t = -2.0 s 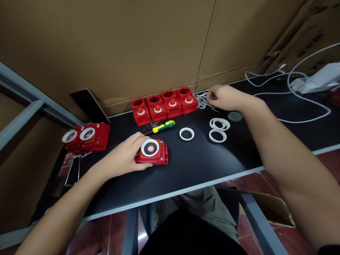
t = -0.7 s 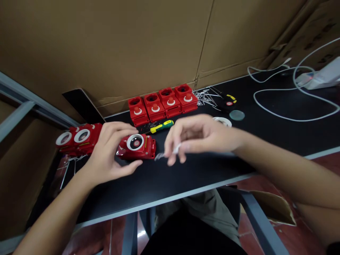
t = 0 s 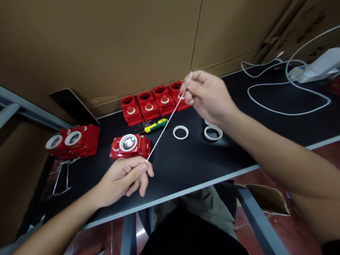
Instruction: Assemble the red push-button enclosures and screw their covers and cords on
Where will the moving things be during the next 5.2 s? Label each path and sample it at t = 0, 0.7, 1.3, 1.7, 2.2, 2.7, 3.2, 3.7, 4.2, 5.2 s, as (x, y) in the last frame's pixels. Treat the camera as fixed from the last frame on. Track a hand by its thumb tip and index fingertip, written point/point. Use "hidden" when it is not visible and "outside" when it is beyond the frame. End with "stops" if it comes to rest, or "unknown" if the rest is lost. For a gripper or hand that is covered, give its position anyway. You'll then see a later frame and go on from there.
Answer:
white cord: (166, 125) (148, 166) (161, 172) (158, 172) (159, 172) (159, 176) (153, 170) (148, 168) (149, 165) (150, 160)
left hand: (152, 162)/(150, 178) (150, 166)/(144, 176) (147, 167)/(140, 177) (131, 182)/(126, 183) (136, 178)/(135, 181) (133, 177)/(133, 183) (144, 167)/(140, 166) (149, 162)/(144, 164) (148, 163)/(144, 167) (150, 165)/(144, 160)
right hand: (180, 83)/(185, 86) (210, 95)/(207, 97) (201, 99)/(205, 95) (207, 96)/(208, 97) (211, 91)/(218, 94) (168, 137)/(171, 134) (154, 175)/(155, 168) (157, 181)/(152, 170) (157, 182)/(157, 167) (154, 177)/(155, 173)

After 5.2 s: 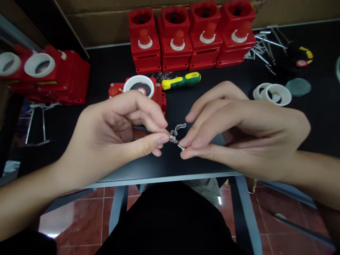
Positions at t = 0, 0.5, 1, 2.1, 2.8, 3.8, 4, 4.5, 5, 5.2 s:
white cord: (176, 132) (178, 131) (178, 131) (177, 134) (181, 134) (157, 132) (164, 136) (161, 139) (159, 134) (157, 132)
green and yellow screwdriver: (177, 81) (177, 81) (177, 81) (177, 81) (177, 81) (290, 56) (248, 92) (237, 91) (238, 88) (239, 85)
small metal screw: (181, 147) (178, 145) (178, 146) (176, 154) (173, 142) (151, 124) (151, 131) (153, 131) (152, 123) (152, 118)
left hand: (172, 139)/(167, 130) (172, 147)/(173, 140) (174, 150)/(177, 139) (181, 160)/(182, 152) (172, 146)/(168, 145) (173, 135)/(134, 118) (168, 142)/(136, 122) (164, 142)/(139, 122) (157, 134)/(137, 116) (156, 129)/(136, 114)
right hand: (179, 161)/(191, 160) (178, 153)/(190, 155) (180, 150)/(188, 151) (179, 158)/(189, 153) (250, 42)/(247, 51) unknown

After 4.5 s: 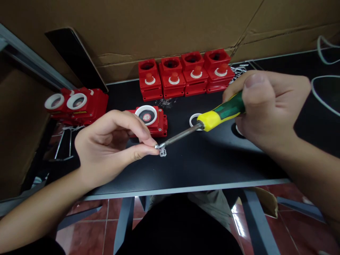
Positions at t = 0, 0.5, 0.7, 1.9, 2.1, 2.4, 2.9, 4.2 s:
red push-button enclosure with white ring: (148, 120) (148, 120) (148, 120) (148, 120) (148, 120) (148, 120) (147, 120) (136, 104)
white cord: (163, 152) (161, 149) (160, 147) (160, 140) (160, 143) (157, 143) (165, 135) (169, 127)
green and yellow screwdriver: (210, 120) (210, 118) (209, 117) (195, 114) (195, 115) (195, 113) (208, 103) (206, 98)
small metal screw: (157, 147) (157, 141) (156, 137) (150, 127) (149, 130) (150, 129) (167, 120) (164, 113)
left hand: (165, 154)/(148, 141) (160, 148)/(147, 137) (160, 145)/(146, 136) (154, 142)/(146, 131) (152, 142)/(147, 124) (141, 134)/(147, 112) (144, 139)/(145, 100) (144, 131)/(133, 91)
right hand: (243, 74)/(222, 108) (256, 74)/(227, 106) (261, 76)/(227, 101) (210, 89)/(214, 111) (203, 91)/(207, 111) (195, 88)/(201, 108) (209, 86)/(214, 98) (211, 77)/(215, 94)

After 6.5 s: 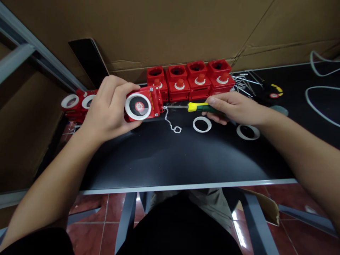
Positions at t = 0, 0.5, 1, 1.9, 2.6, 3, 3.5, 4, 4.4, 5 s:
green and yellow screwdriver: (195, 107) (197, 105) (198, 103) (198, 101) (199, 102) (197, 99) (198, 99) (198, 99) (197, 96) (198, 100)
left hand: (145, 117)/(141, 87) (146, 118)/(144, 92) (148, 120)/(144, 91) (150, 119)/(143, 88) (151, 122)/(146, 89) (148, 118)/(141, 87) stops
right hand: (205, 100)/(212, 117) (202, 113)/(206, 105) (203, 108)/(205, 102) (205, 109)/(207, 97) (217, 84)/(216, 109) (206, 107)/(209, 94) (209, 95)/(220, 105) (208, 97)/(209, 98) (208, 101)/(211, 88) (216, 85)/(222, 108)

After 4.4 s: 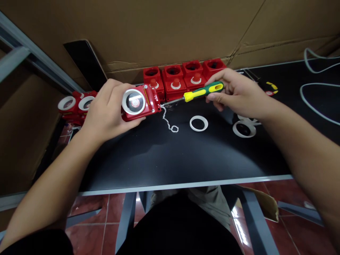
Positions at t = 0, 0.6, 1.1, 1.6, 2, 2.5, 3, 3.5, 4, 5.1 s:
right hand: (203, 100)/(207, 87) (211, 84)/(218, 107) (202, 103)/(203, 89) (203, 95)/(211, 103) (215, 83)/(218, 108) (202, 104)/(204, 91) (201, 96)/(210, 103) (201, 102)/(203, 95) (203, 103)/(206, 92) (202, 107)/(206, 93)

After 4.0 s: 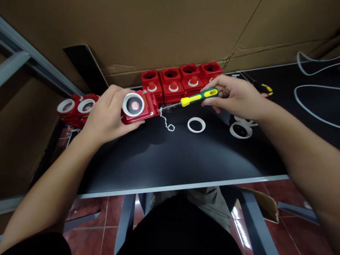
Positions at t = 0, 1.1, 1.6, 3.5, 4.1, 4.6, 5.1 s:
green and yellow screwdriver: (189, 101) (190, 101) (192, 106) hidden (192, 101) (192, 107) (191, 108)
right hand: (201, 105)/(202, 95) (199, 109)/(203, 95) (205, 94)/(218, 108) unknown

